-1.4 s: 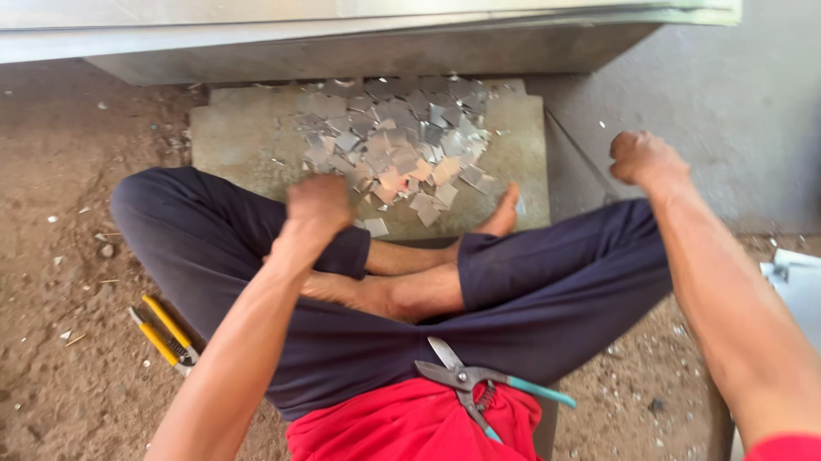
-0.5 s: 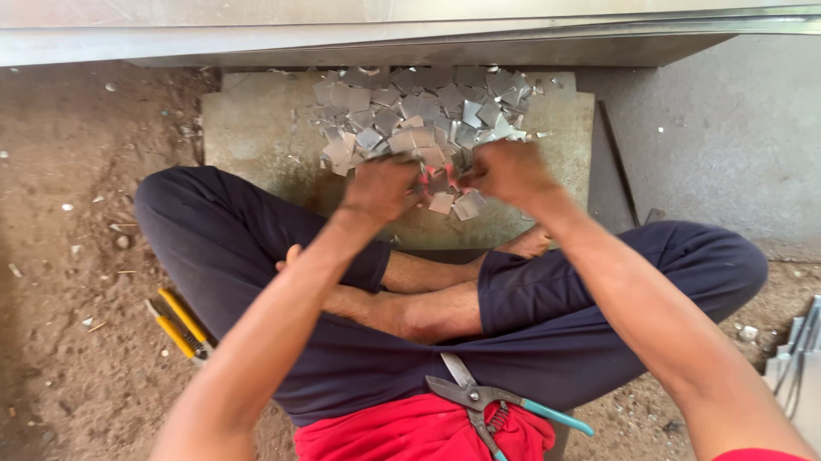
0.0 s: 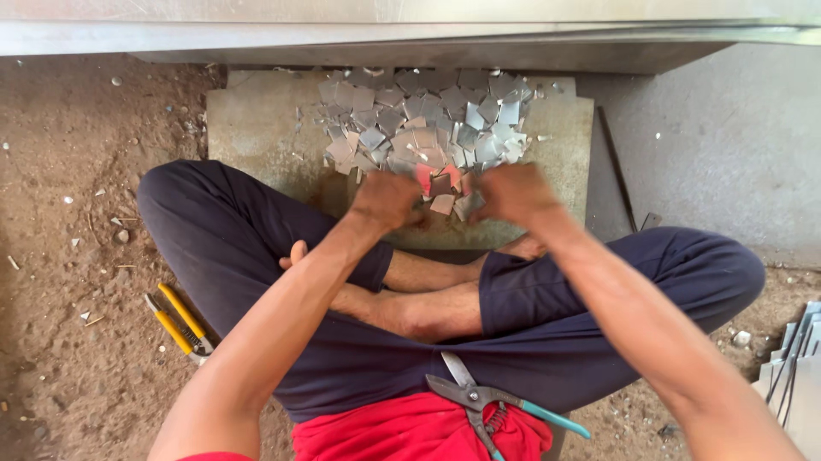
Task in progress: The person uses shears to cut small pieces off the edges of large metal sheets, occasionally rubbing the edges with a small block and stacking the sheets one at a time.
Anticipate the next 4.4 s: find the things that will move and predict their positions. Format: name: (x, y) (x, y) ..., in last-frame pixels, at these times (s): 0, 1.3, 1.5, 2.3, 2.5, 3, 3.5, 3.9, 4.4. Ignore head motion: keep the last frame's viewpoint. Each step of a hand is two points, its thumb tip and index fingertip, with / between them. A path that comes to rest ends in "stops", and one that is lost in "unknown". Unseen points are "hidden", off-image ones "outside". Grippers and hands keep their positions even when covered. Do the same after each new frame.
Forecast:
teal-handled metal shears: (481, 400) (481, 400) (484, 390) (479, 433) (481, 418) (460, 388) (455, 358) stops
large metal sheet with round dimple and white strip: (359, 10) (359, 10) (359, 10) (359, 10) (359, 10) (359, 10) outside outside outside
small dark notched metal block: hidden (564, 344) (699, 382) (479, 376) (499, 395) (676, 366) (622, 274) (695, 274) (799, 279)
pile of small metal offcuts: (423, 138) (429, 154) stops
left hand: (418, 207)/(408, 193) (462, 249)/(443, 243) (463, 395)/(479, 359) (447, 454)/(455, 425) (443, 433)/(455, 401) (436, 396)/(452, 366) (672, 36)/outside (566, 142)/outside (485, 146)/(531, 112)
right hand: (475, 213)/(494, 194) (530, 314)/(544, 327) (683, 337)/(669, 342) (454, 342)/(478, 350) (463, 361)/(487, 376) (660, 328)/(639, 334) (610, 267)/(625, 276) (700, 257)/(689, 263) (782, 271)/(802, 260)

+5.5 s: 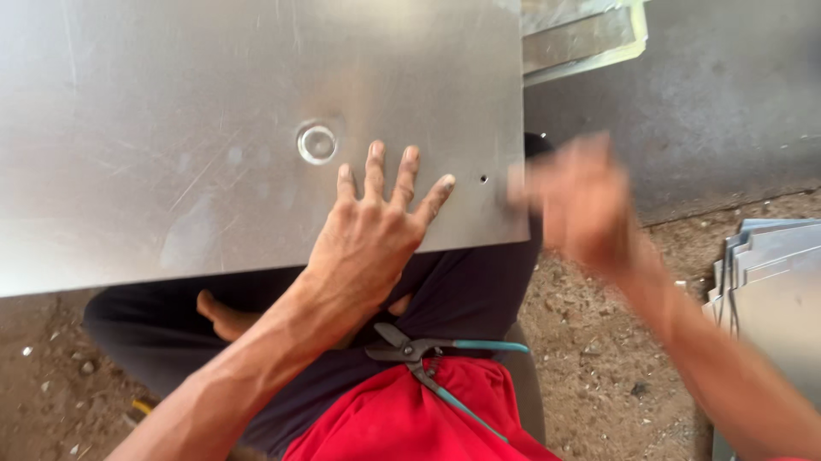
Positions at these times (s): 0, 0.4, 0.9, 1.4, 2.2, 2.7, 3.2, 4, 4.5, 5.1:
teal-handled metal shears: (421, 353) (421, 353) (421, 353) (421, 353) (421, 353) (438, 352) (550, 331) (609, 268) (600, 269) (480, 281)
large metal sheet with round dimple and white strip: (263, 134) (288, 138) (299, 159) (297, 160) (303, 174) (273, 185) (273, 185) (273, 185) (218, 213) (258, 260)
small dark notched metal block: (557, 262) (531, 283) (543, 238) (574, 246) (563, 237) (483, 262) stops
left hand: (395, 273)/(448, 179) (403, 215)/(465, 163) (402, 224)/(467, 163) (404, 223)/(468, 171) (392, 263)/(466, 173) (399, 313)/(393, 297) (464, 307)/(454, 264) (583, 325)/(587, 292) (376, 271)/(381, 248) (340, 335)/(345, 313)
right hand: (533, 171)/(515, 172) (512, 280)/(517, 268) (535, 235)/(546, 216) (586, 229)/(580, 224) (558, 220)/(563, 206) (501, 422)/(503, 329) (542, 403)/(513, 363) (589, 370)/(573, 349) (548, 318)/(538, 300) (543, 330)/(514, 308)

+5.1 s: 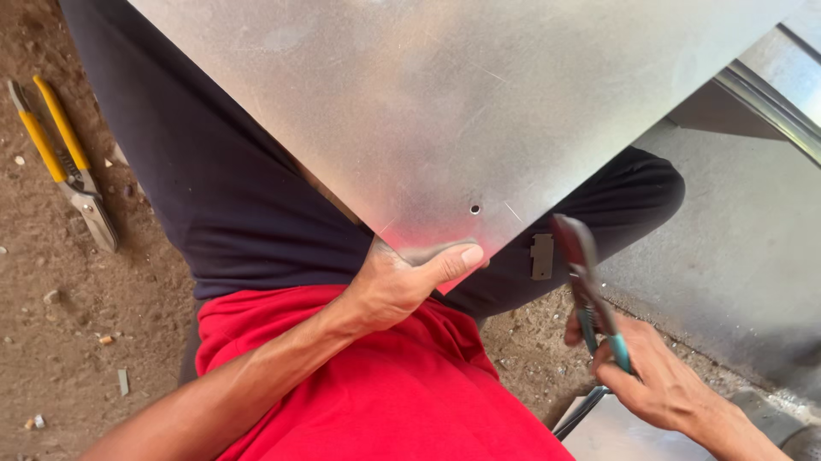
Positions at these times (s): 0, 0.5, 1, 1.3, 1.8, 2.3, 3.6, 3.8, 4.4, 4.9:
teal-handled metal shears: (585, 292) (555, 270) (554, 270) (592, 273) (556, 307) (603, 294) (683, 268) (688, 280) (598, 321) (639, 288)
large metal sheet with round dimple and white strip: (455, 102) (445, 120) (438, 122) (460, 110) (549, 105) (561, 107) (575, 75) (575, 58) (500, 5) (588, 6)
left hand: (473, 256)/(468, 230) (464, 253)/(467, 243) (460, 265)/(467, 259) (427, 218)/(434, 228) (593, 239)/(590, 228) (599, 236)/(589, 223) (588, 257)/(583, 247) (584, 255)/(578, 254) (610, 162)/(615, 176) (633, 210)/(628, 200)
right hand: (602, 366)/(570, 326) (611, 366)/(553, 294) (584, 332)/(574, 313) (616, 349)/(580, 315) (487, 308)/(449, 303) (495, 343)/(488, 315) (544, 301)/(539, 288) (581, 316)/(577, 303) (497, 340)/(498, 329) (506, 317)/(509, 261)

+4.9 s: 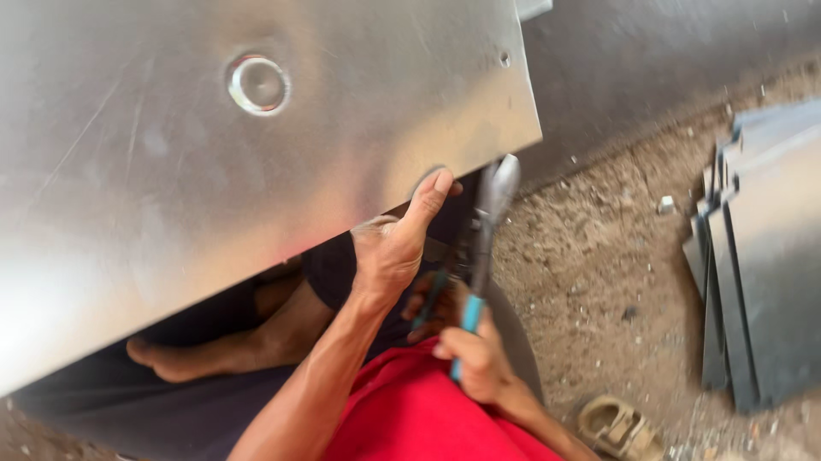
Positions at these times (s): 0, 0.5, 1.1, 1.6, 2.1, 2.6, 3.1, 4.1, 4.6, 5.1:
teal-handled metal shears: (477, 256) (460, 235) (470, 233) (557, 286) (447, 257) (445, 254) (428, 262) (433, 273) (428, 272) (478, 293)
large metal sheet with round dimple and white strip: (244, 141) (261, 144) (263, 153) (225, 235) (240, 230) (247, 227) (245, 220) (177, 208) (181, 210) (224, 197)
left hand: (442, 185)/(444, 172) (451, 183)/(448, 171) (459, 179)/(459, 168) (302, 296)/(301, 288) (308, 312)/(300, 289) (317, 314)/(302, 282) (331, 319)/(324, 282) (341, 229)/(365, 213) (346, 231)/(368, 217) (209, 280)/(209, 274)
right hand: (449, 341)/(421, 292) (423, 329)/(433, 332) (434, 320)/(423, 312) (579, 348)/(563, 321) (506, 301)/(466, 271) (490, 290)/(485, 270) (470, 297)/(462, 275) (426, 364)/(411, 326) (425, 350)/(414, 334) (480, 365)/(475, 355)

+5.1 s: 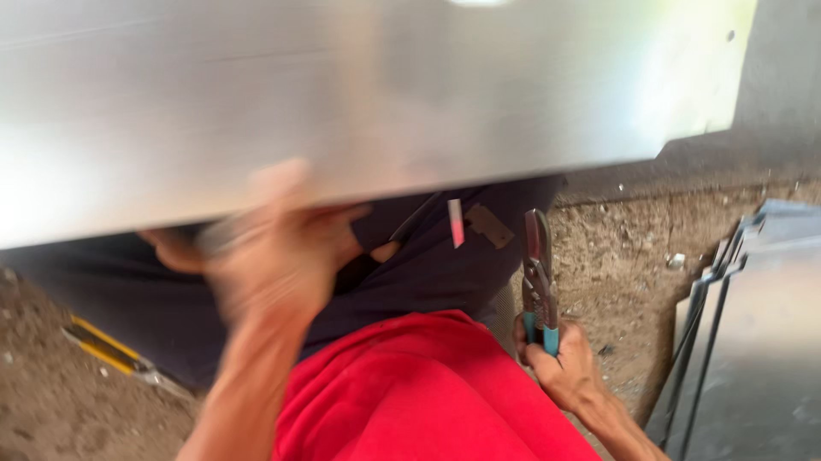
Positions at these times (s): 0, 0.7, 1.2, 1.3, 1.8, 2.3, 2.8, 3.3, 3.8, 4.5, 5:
teal-handled metal shears: (539, 282) (552, 218) (522, 218) (522, 208) (557, 239) (544, 225) (472, 265) (259, 281) (311, 246) (393, 236) (452, 249)
large metal sheet with round dimple and white strip: (359, 100) (386, 88) (361, 98) (348, 95) (320, 99) (294, 91) (90, 186) (44, 234) (98, 206) (137, 201) (121, 169)
left hand: (318, 185)/(306, 179) (439, 152)/(449, 146) (504, 156)/(498, 141) (510, 152)/(506, 130) (529, 123)/(529, 125) (154, 247)/(153, 210) (253, 180)/(302, 161) (108, 282)/(130, 262) (133, 269)/(167, 237) (352, 198)/(352, 179) (318, 125)/(337, 126)
right hand: (526, 350)/(516, 340) (589, 284)/(577, 273) (475, 323)/(464, 274) (471, 305)/(460, 278) (556, 292)/(565, 266) (522, 286)/(516, 271) (488, 313)/(473, 301) (365, 327)/(345, 286) (413, 268)/(415, 256) (374, 331)/(376, 324) (490, 305)/(498, 272)

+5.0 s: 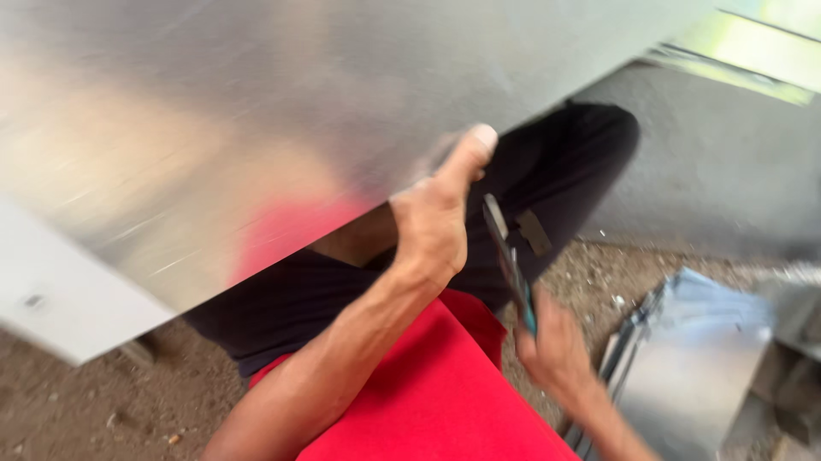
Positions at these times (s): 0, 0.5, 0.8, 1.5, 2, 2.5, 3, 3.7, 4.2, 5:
teal-handled metal shears: (511, 262) (484, 334) stops
large metal sheet with round dimple and white strip: (282, 128) (270, 76) (267, 46) (227, 133) (378, 134) (401, 149) (390, 128) (384, 113) (454, 102) (461, 85)
small dark notched metal block: (532, 232) hidden hidden hidden (559, 214) (572, 204) (589, 193) hidden hidden hidden
left hand: (479, 134)/(479, 138) (269, 236)/(156, 211) (29, 235)/(18, 223) (36, 373)/(32, 353) (424, 231)/(428, 244) (465, 252)/(460, 233) (461, 239)/(463, 238) (462, 242)/(462, 234) (512, 256)/(583, 209) (494, 175)/(576, 154)
right hand: (528, 318)/(536, 290) (533, 211)/(525, 199) (523, 67)/(525, 72) (539, 151)/(528, 162) (562, 239)/(580, 219) (562, 226)/(559, 223) (629, 214)/(620, 183) (585, 196)/(588, 188) (592, 280)/(598, 273) (582, 262)/(604, 241)

